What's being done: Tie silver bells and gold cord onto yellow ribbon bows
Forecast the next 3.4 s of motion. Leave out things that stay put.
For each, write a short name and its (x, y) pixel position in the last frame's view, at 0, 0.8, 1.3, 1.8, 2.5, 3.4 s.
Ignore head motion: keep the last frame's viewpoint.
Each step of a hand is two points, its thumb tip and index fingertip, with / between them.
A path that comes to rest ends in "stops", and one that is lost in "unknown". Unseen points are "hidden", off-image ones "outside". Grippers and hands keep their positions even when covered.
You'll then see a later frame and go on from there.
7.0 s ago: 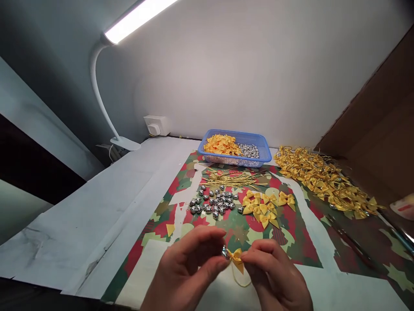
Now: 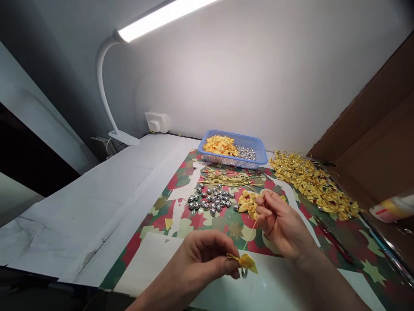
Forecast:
yellow ribbon bow: (243, 261) (238, 254) (243, 254) (239, 266) (234, 271) (240, 272)
silver bell: (244, 272) hidden hidden (236, 286) (231, 283) (234, 282)
left hand: (242, 259)/(240, 261) (235, 261)/(240, 261) (238, 262)/(237, 256) (240, 264)/(236, 270) (236, 269)/(239, 265) (239, 284)/(237, 276)

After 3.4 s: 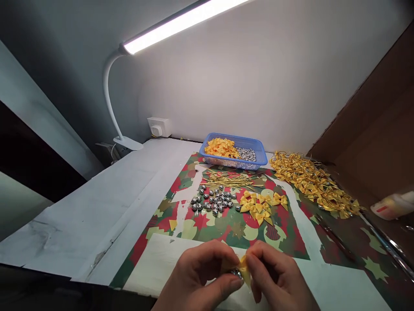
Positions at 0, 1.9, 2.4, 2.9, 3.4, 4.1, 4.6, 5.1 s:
yellow ribbon bow: (243, 266) hidden hidden (234, 264) stops
silver bell: (237, 275) hidden hidden (233, 267) (233, 267) (233, 267) hidden hidden
gold cord: hidden hidden hidden (239, 233) (246, 252) (228, 250) (233, 263) (235, 266)
left hand: (242, 278)/(240, 271) (233, 186)/(232, 181) (233, 180)/(232, 175) (253, 210)/(251, 214) (252, 258)/(254, 267) (239, 260)/(239, 273) (236, 258)/(241, 276) (232, 260)/(240, 271)

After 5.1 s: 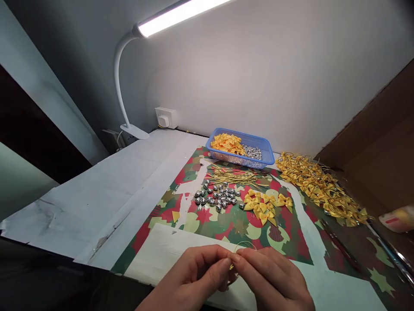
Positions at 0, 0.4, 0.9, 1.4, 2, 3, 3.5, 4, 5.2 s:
yellow ribbon bow: (232, 270) (236, 258) (236, 256) (238, 259) (239, 256) (233, 257) (235, 254) (233, 256) (229, 255)
silver bell: hidden hidden hidden (237, 271) (234, 264) (233, 265) (233, 264) (232, 263) hidden
gold cord: (239, 263) (241, 266) (241, 268) (237, 274) (232, 281) (236, 284) (234, 283) (234, 292) (229, 287)
left hand: (237, 257)/(244, 268) (240, 266)/(242, 279) (240, 265)/(243, 271) (242, 275)/(240, 250) (236, 250)/(238, 270) (231, 266)/(233, 245) (234, 259)/(238, 273) (225, 266)/(232, 280) (222, 265)/(226, 280)
right hand: (247, 276)/(233, 257) (252, 264)/(243, 245) (252, 272)/(241, 263) (254, 258)/(244, 267) (246, 265)/(235, 254) (244, 261)/(238, 278) (243, 267)/(233, 276) (245, 254)/(240, 263) (237, 241)/(236, 248)

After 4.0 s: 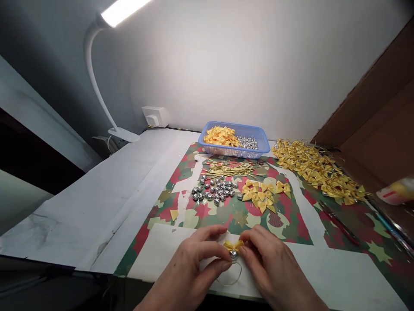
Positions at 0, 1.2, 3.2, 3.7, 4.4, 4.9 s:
yellow ribbon bow: (234, 247) (230, 247) hidden hidden (232, 260) (231, 254)
gold cord: (235, 281) (231, 277) hidden hidden (238, 276) (236, 271)
right hand: (244, 244)/(241, 253) (236, 233)/(236, 240) unknown

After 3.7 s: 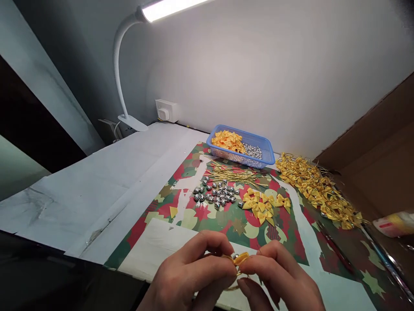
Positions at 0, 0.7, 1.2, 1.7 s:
yellow ribbon bow: hidden (233, 267) (233, 260) (238, 260)

